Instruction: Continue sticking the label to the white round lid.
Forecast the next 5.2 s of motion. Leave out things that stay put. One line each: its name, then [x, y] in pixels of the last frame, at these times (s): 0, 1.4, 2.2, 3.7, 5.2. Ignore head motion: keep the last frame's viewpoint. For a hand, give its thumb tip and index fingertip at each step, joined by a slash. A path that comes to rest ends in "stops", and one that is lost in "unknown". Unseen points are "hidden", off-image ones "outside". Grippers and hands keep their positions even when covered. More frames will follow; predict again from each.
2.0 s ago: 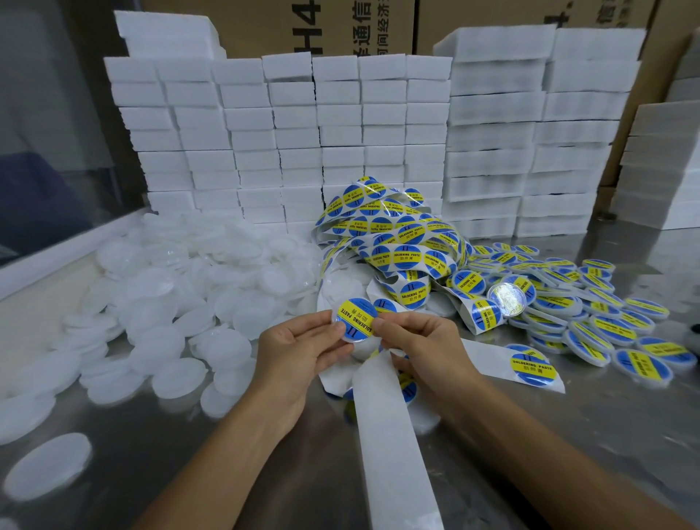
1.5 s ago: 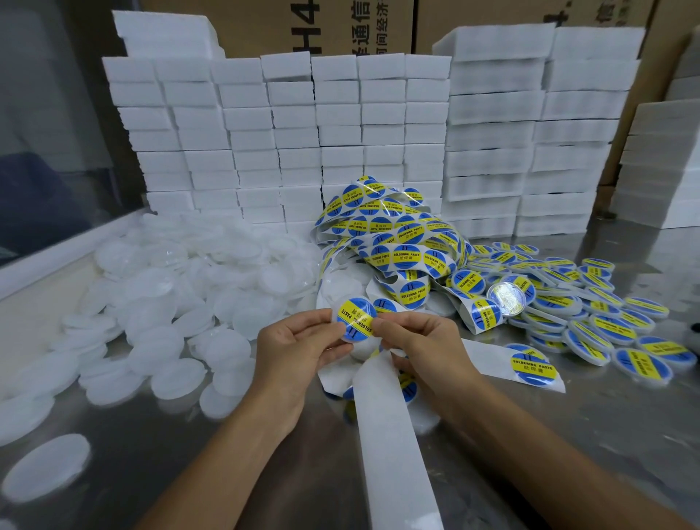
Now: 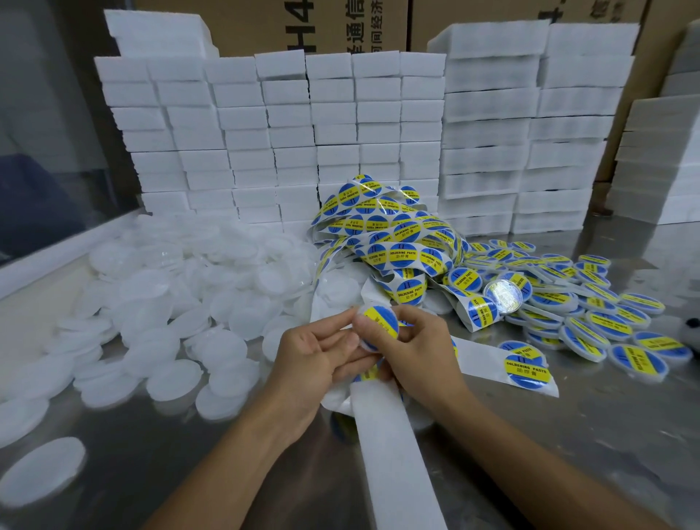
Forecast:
white round lid with blue and yellow label: [377, 327] [364, 329] [382, 302] hidden hidden
long white label backing strip: [388, 443] [388, 443] [376, 448] [341, 423] [370, 414]
round blue and yellow label: hidden hidden hidden [377, 403] [361, 327]
left hand: [355, 335]/[364, 310] [340, 330]/[356, 316] [382, 379]/[367, 333] [335, 334]/[336, 330] [360, 348]/[367, 343]
right hand: [359, 314]/[369, 328] [375, 313]/[357, 322] [377, 308]/[387, 288] [480, 264]/[481, 255] [400, 278]/[394, 290]

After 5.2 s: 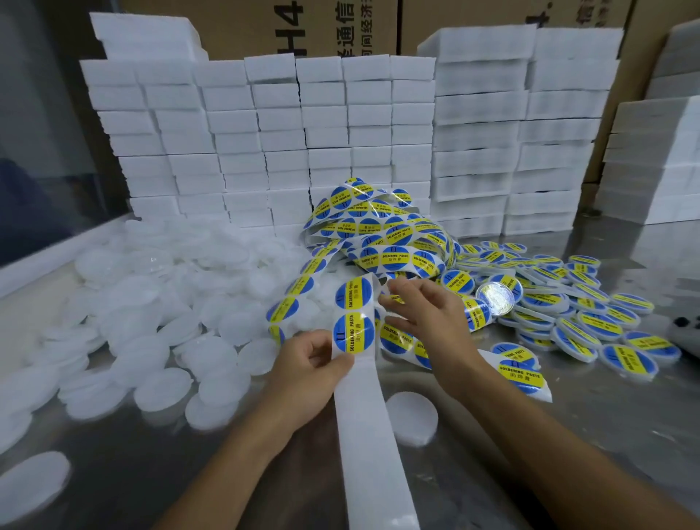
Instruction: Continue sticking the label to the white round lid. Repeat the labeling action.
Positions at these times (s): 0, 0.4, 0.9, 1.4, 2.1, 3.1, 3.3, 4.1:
white round lid: hidden [233, 325] [233, 325] [233, 325] [233, 325] [262, 322] [295, 328] [331, 323]
long white label backing strip: [363, 421] [363, 423] [353, 427] [359, 419] [391, 438] stops
round blue and yellow label: [353, 332] [341, 322] [359, 310] [379, 297] [346, 314] [348, 308] [349, 306] [341, 315]
left hand: [353, 353]/[360, 347] [342, 340]/[344, 347] [326, 349]/[321, 361] [337, 361]/[334, 341] [273, 344]/[284, 340] [265, 317]/[255, 328] [293, 320]/[299, 320] [317, 327]/[315, 315]
right hand: [392, 282]/[386, 294] [349, 339]/[343, 325] [355, 328]/[353, 328] [377, 301]/[377, 292] [343, 337]/[341, 325] [354, 318]/[363, 316] [355, 319]/[363, 313] [356, 321]/[351, 315]

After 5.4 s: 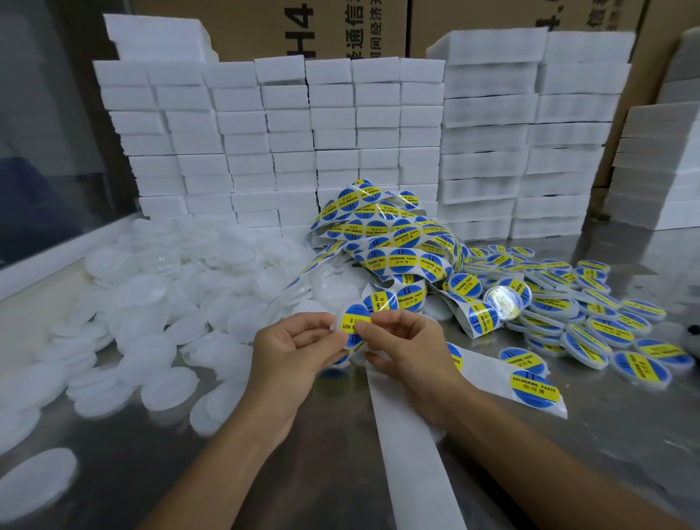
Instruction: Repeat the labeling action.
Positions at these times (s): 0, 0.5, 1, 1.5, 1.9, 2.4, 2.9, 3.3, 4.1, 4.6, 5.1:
white round lid: [351, 326] [352, 317] [359, 327] [362, 334] [356, 342] [350, 342] [359, 342] [361, 339] [417, 297] [452, 299] [489, 303]
long white label backing strip: [408, 443] [408, 443] [408, 443] [408, 443] [408, 443] [408, 443] [408, 443] [408, 443] [378, 427] [379, 416] [384, 423]
round blue and yellow label: [353, 325] [355, 315] [361, 325] [363, 333] [356, 342] [351, 342] [359, 343] [361, 339] [417, 297] [453, 300] [490, 303]
left hand: [344, 334]/[340, 323] [346, 332]/[350, 312] [346, 338]/[356, 314] [347, 341]/[360, 320] [341, 348]/[356, 328] [328, 332]/[335, 319] [340, 334]/[346, 321] [318, 319]/[336, 340] [335, 362]/[346, 344] [340, 363]/[349, 348] [342, 363]/[349, 337]
right hand: [354, 325]/[363, 321] [349, 329]/[353, 304] [349, 322]/[358, 327] [352, 324]/[359, 317] [369, 326]/[362, 324] [360, 324]/[357, 326] [362, 317]/[354, 338] [367, 314]/[360, 320] [425, 292]/[426, 288] [479, 269]/[518, 251] [456, 277]/[459, 265]

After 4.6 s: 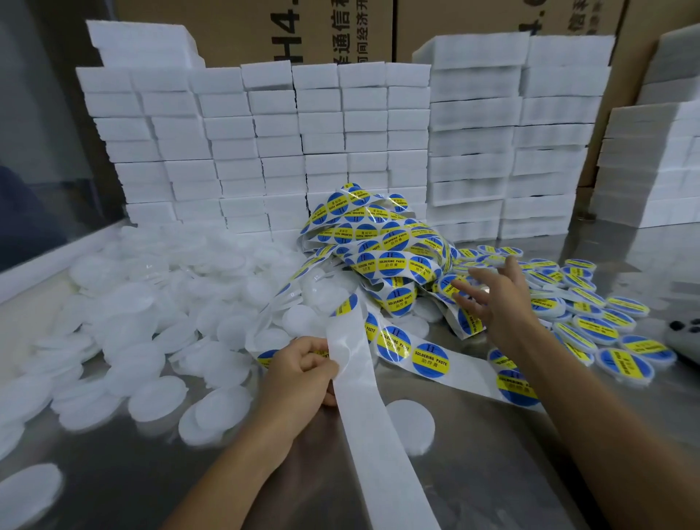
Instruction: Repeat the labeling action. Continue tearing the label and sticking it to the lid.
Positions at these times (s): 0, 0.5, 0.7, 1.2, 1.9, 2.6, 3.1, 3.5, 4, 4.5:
white round lid: [441, 302] [476, 304] [491, 305] stops
white round lid: [409, 426] [409, 426] [409, 426] [409, 426] [409, 426] [409, 426] [409, 426] [409, 426] [416, 428] [372, 372]
long white label backing strip: [366, 421] [371, 427] [375, 428] [383, 428] [368, 434] [360, 434] [366, 434] [349, 454] stops
round blue and yellow label: [441, 302] [476, 304] [491, 305] stops
round blue and yellow label: [346, 306] [344, 305] [354, 304] [362, 315] [363, 317] [383, 304] [347, 315] [350, 322] [355, 310] [378, 291]
left hand: [331, 368]/[339, 353] [332, 368]/[339, 342] [342, 368]/[344, 327] [358, 359]/[357, 327] [345, 353]/[355, 342] [332, 362]/[345, 351] [345, 368]/[341, 356] [413, 415]/[402, 400] [426, 434]/[406, 412] [390, 390]/[375, 342]
right hand: [467, 270]/[504, 252] [444, 280]/[447, 267] [397, 292]/[396, 288] [352, 341]/[350, 286] [347, 341]/[346, 317] [397, 286]/[400, 304] [367, 328]/[361, 309] [364, 323]/[360, 311] [375, 307]/[366, 302] [387, 296]/[388, 289]

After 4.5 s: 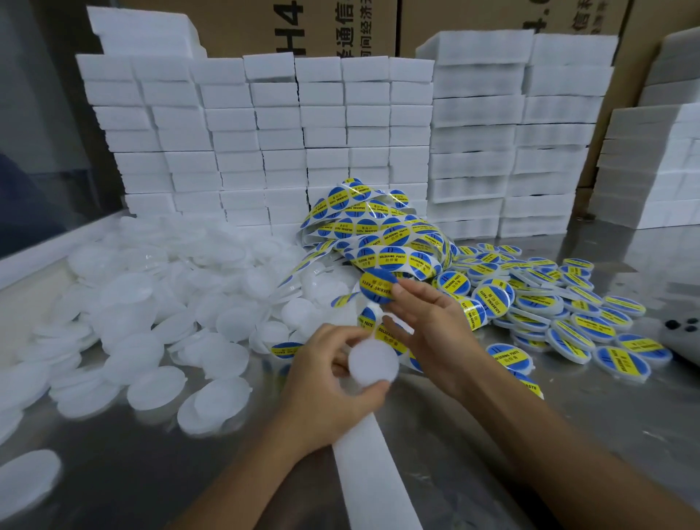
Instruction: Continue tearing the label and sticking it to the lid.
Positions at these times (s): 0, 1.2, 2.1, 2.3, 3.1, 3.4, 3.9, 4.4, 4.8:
white round lid: [373, 363] [339, 317] [336, 321] [336, 322] [345, 323] [350, 318] [358, 328] [362, 333] [348, 317]
round blue and yellow label: [378, 285] [389, 291] [344, 316] [344, 317] [349, 322] [352, 314] [359, 327] [364, 332] [352, 315]
left hand: [389, 383]/[375, 335] [327, 331]/[326, 322] [328, 327]/[326, 319] [329, 327]/[327, 317] [341, 337]/[334, 329] [339, 332]/[343, 316] [345, 340]/[349, 313] [348, 338]/[357, 317] [333, 327]/[337, 307]
right hand: [388, 290]/[389, 283] [385, 289]/[385, 284] [359, 313]/[360, 307] [359, 315]/[360, 308] [357, 314]/[361, 303] [343, 326]/[354, 290] [373, 304]/[371, 317] [370, 300]/[385, 327] [347, 325]/[357, 305]

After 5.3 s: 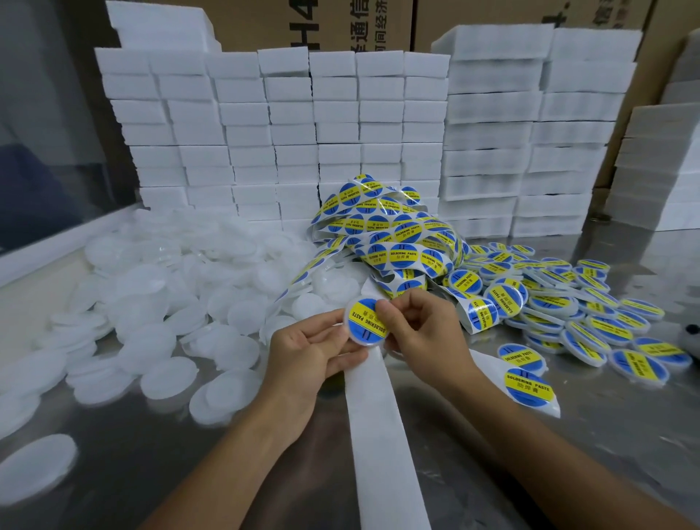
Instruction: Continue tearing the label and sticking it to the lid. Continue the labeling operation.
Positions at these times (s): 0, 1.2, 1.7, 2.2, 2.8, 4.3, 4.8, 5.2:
long white label backing strip: [377, 432] [367, 426] [355, 422] [343, 415] [368, 418] [421, 449] stops
round blue and yellow label: hidden [366, 362] [364, 348] [350, 328] [360, 328] [374, 287] [404, 307] [403, 303]
left hand: [347, 325]/[353, 310] [360, 360]/[354, 333] [347, 354]/[358, 328] [341, 334]/[343, 297] [350, 335]/[350, 313] [371, 361]/[376, 327] [338, 301]/[361, 293] [384, 339]/[377, 326]
right hand: [377, 302]/[383, 318] [480, 271]/[518, 257] [486, 276]/[497, 264] [369, 308]/[369, 296] [363, 320]/[361, 308] [387, 295]/[384, 285] [403, 313]/[392, 311] [406, 309]/[387, 312]

